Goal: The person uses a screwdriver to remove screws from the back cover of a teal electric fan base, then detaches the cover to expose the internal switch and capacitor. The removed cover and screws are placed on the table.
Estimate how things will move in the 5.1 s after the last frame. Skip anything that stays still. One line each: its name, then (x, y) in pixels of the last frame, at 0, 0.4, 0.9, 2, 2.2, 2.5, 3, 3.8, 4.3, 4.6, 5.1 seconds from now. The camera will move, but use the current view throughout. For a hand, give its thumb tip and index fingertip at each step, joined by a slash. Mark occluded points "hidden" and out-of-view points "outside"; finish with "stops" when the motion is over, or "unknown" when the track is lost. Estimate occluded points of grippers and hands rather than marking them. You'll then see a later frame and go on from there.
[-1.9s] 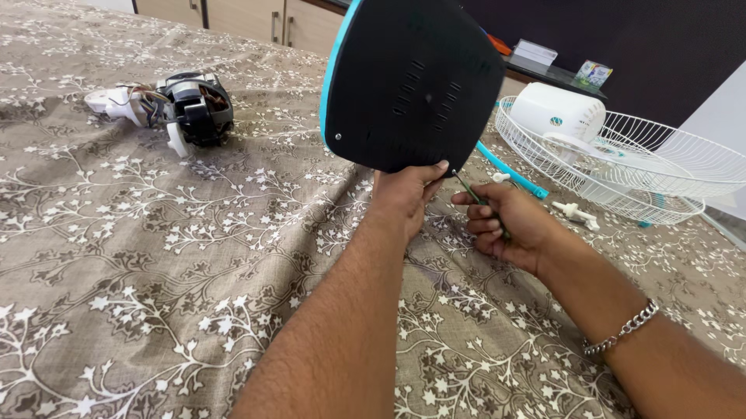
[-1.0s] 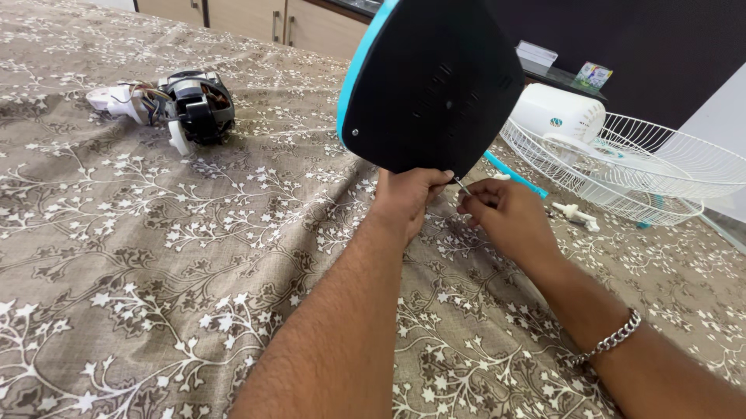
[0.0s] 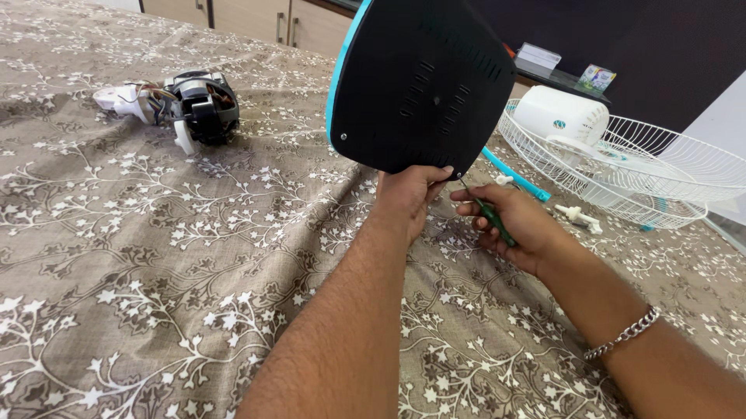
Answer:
teal fan base with black cover: (421, 88) (438, 86) (426, 86) (436, 89) (440, 90) (443, 90) (444, 88) (443, 90) (447, 93) (430, 92) (403, 93)
green-handled screwdriver: (487, 212) (490, 212) (490, 213) (487, 216) (480, 207) (477, 204) (477, 201) (478, 199) (476, 201) (481, 198) (487, 188)
small silver screw: (458, 175) (462, 176) (460, 177) (459, 180) (459, 180) (460, 181) (461, 181) (458, 180) (456, 184) (456, 181) (470, 163)
small silver screw: (343, 136) (355, 136) (346, 139) (357, 141) (362, 142) (363, 143) (365, 142) (364, 142) (360, 148) (343, 143) (328, 154)
left hand: (447, 171)/(424, 145) (452, 176)/(435, 152) (449, 171)/(431, 149) (452, 176)/(435, 149) (452, 176)/(433, 148) (455, 178)/(440, 151) (456, 178)/(440, 148) (453, 178)/(438, 148) (450, 180)/(439, 152) (450, 176)/(440, 160) (450, 166)/(440, 159)
right hand: (477, 189)/(455, 198) (486, 191)/(452, 202) (480, 192)/(453, 202) (473, 195)/(458, 201) (473, 200)/(461, 198) (475, 197)/(460, 206) (476, 197)/(464, 206) (469, 200)/(472, 192) (467, 203)/(469, 192) (470, 198)/(471, 195) (479, 186)/(471, 196)

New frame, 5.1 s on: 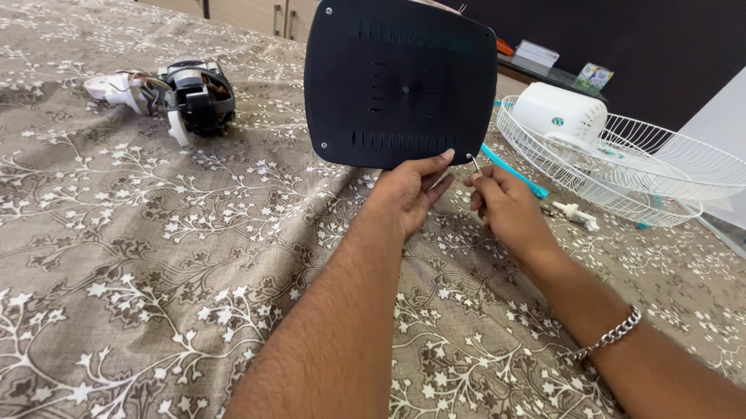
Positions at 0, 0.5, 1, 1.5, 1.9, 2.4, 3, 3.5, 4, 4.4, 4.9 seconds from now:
teal fan base with black cover: (401, 84) (413, 80) (426, 78) (429, 79) (441, 80) (441, 82) (460, 82) (464, 82) (432, 81) (444, 80) (462, 84)
green-handled screwdriver: (485, 182) (494, 174) (496, 171) (502, 173) (501, 169) (498, 172) (496, 175) (491, 172) (503, 171) (489, 176) (496, 176)
small silver screw: (469, 156) (468, 162) (472, 165) hidden hidden hidden hidden hidden (461, 174) hidden hidden
small silver screw: (324, 145) (330, 130) (344, 118) (353, 115) (365, 108) (357, 114) (381, 113) (387, 118) (361, 98) (367, 103) (380, 116)
left hand: (448, 158)/(438, 152) (450, 158)/(432, 144) (457, 160)/(433, 145) (458, 169)/(435, 144) (464, 171)/(441, 144) (458, 169)/(447, 147) (462, 178)/(439, 140) (464, 177)/(446, 142) (450, 169)/(419, 145) (458, 168)/(431, 138) (462, 173)/(445, 138)
right hand: (477, 179)/(468, 190) (471, 172)/(473, 183) (467, 173)/(477, 186) (471, 172)/(475, 181) (479, 181)/(483, 181) (475, 179)/(485, 191) (480, 183)/(475, 197) (470, 191)/(481, 186) (482, 185)/(487, 189) (470, 173)/(468, 197) (477, 178)/(466, 185)

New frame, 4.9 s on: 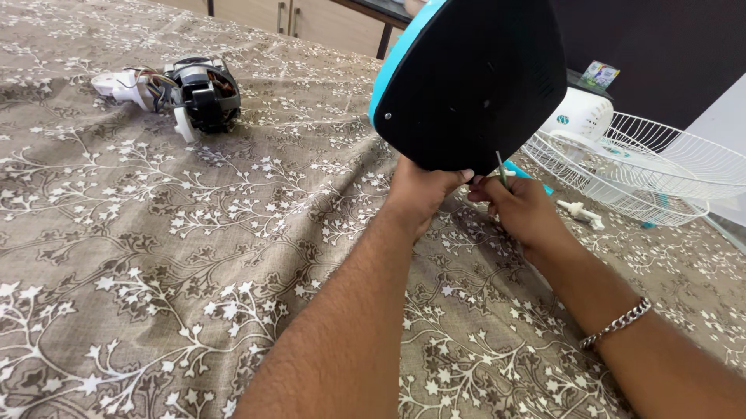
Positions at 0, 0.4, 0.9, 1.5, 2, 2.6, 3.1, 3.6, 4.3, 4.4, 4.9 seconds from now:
teal fan base with black cover: (470, 84) (474, 87) (466, 85) (467, 88) (464, 88) (470, 92) (476, 90) (474, 87) (433, 84) stops
green-handled screwdriver: (504, 177) (511, 177) (498, 177) (501, 177) (497, 180) (495, 181) (504, 174) (499, 179) (519, 185) (520, 194) (536, 189)
small silver screw: (387, 115) (391, 130) (389, 120) (394, 118) (393, 110) (401, 115) (408, 114) (406, 115) (366, 107) stops
left hand: (469, 174)/(453, 138) (472, 176)/(459, 143) (469, 180)/(448, 139) (470, 179)/(446, 138) (471, 178)/(447, 139) (470, 181)/(444, 139) (471, 184)/(442, 141) (473, 183)/(443, 137) (460, 169)/(422, 137) stops
right hand: (484, 178)/(473, 186) (483, 178)/(476, 187) (476, 194)/(487, 189) (478, 179)/(475, 198) (482, 181)/(483, 199) (478, 186)/(485, 204) (478, 191)/(484, 197) (477, 187)/(484, 195) (496, 202)/(504, 200) (497, 209)/(501, 205) (514, 203)/(517, 202)

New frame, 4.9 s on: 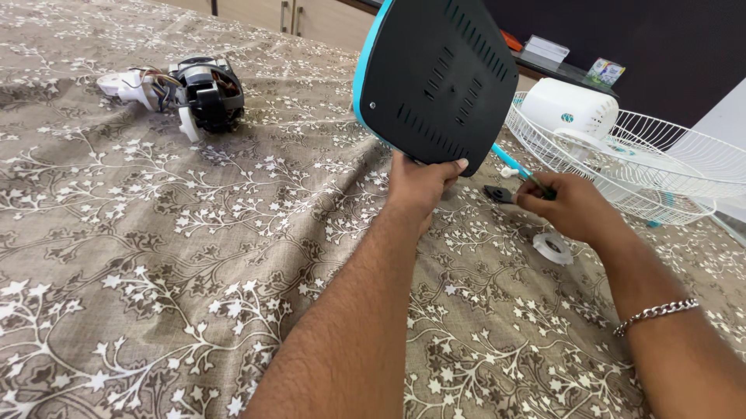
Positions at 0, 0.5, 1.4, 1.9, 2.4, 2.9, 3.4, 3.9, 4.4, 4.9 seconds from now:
teal fan base with black cover: (437, 81) (450, 94) (427, 107) (474, 103) (498, 101) (502, 120) (493, 116) stops
green-handled screwdriver: (541, 187) (532, 188) (452, 179) (450, 155) (467, 179) (481, 200) (466, 205) stops
small silver screw: (372, 105) hidden hidden hidden hidden hidden (433, 171) (433, 174) hidden hidden
small silver screw: hidden (394, 81) hidden hidden (443, 45) (466, 57) stops
left hand: (464, 167)/(430, 134) (440, 112)/(400, 121) (390, 110)/(333, 115) (417, 104)/(396, 104) (430, 121)/(423, 126) (432, 127)/(424, 127) (430, 113)/(419, 114) stops
right hand: (518, 201)/(521, 201) (510, 199)/(507, 196) (456, 165)/(439, 151) (446, 156)/(443, 139) (461, 166)/(458, 166) (470, 180)/(458, 201) (462, 184)/(436, 189) (457, 183)/(438, 193) (452, 182)/(442, 192) (449, 177)/(438, 196)

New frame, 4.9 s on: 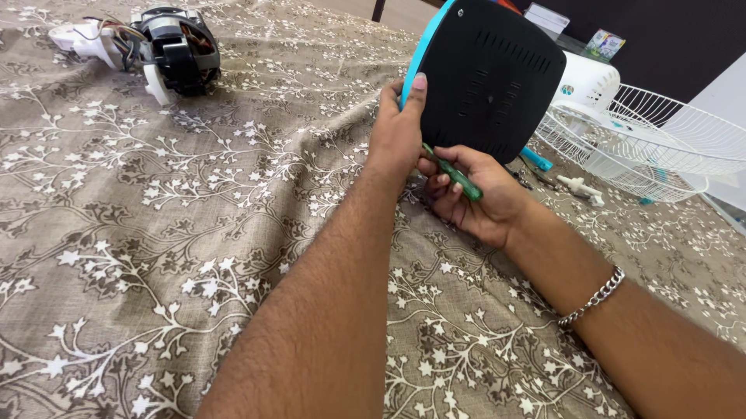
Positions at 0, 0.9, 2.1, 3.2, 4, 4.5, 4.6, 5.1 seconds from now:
teal fan base with black cover: (485, 81) (485, 83) (475, 78) stops
green-handled screwdriver: (452, 173) (449, 184) (453, 164) (463, 158) (465, 162) (463, 162) (463, 165) (465, 144)
left hand: (419, 75)/(410, 81) (418, 79)/(411, 86) (433, 86)/(414, 91) (438, 89)/(415, 92) (429, 87)/(410, 91) (429, 84)/(407, 92) (434, 90)/(407, 90) (445, 109)/(417, 88)
right hand: (439, 148)/(427, 168) (438, 157)/(423, 173) (448, 153)/(434, 167) (447, 151)/(447, 160) (443, 161)/(445, 151) (444, 164)/(441, 147) (444, 168)/(449, 142) (430, 153)/(438, 157)

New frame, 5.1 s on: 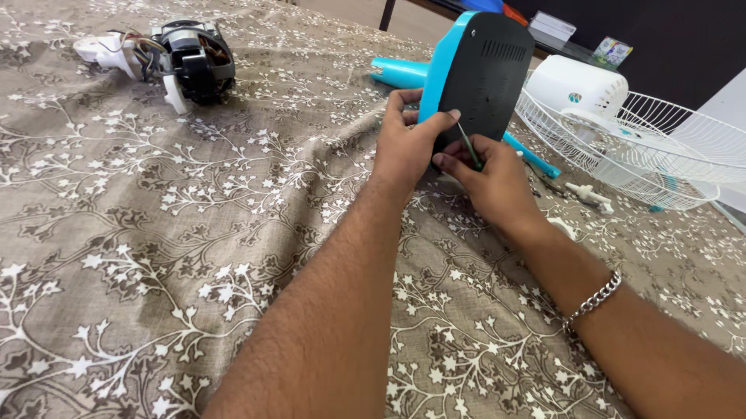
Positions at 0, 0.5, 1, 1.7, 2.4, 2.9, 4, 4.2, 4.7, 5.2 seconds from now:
green-handled screwdriver: (472, 151) (472, 151) (529, 165) (510, 169) (488, 90) (486, 58) (483, 47) (491, 38) (515, 37) (502, 32)
small silver screw: (473, 33) (469, 33) (460, 35) (438, 33) (444, 31) (454, 35) (452, 36) (450, 32) hidden hidden
left hand: (452, 117)/(425, 97) (449, 109)/(423, 96) (450, 101)/(418, 93) (425, 90)/(409, 84) (454, 61)/(426, 11) (461, 45)/(451, 10) (459, 46)/(448, 10) (462, 40)/(457, 19) (455, 37)/(445, 33) (447, 36)/(437, 29)
right hand: (438, 160)/(446, 164) (451, 169)/(455, 153) (508, 177)/(504, 174) (510, 177)/(501, 168) (489, 92)/(478, 82) (493, 51)/(479, 59) (492, 45)/(484, 49) (486, 39)/(484, 40) (509, 26)/(510, 35) (487, 39)/(498, 22)

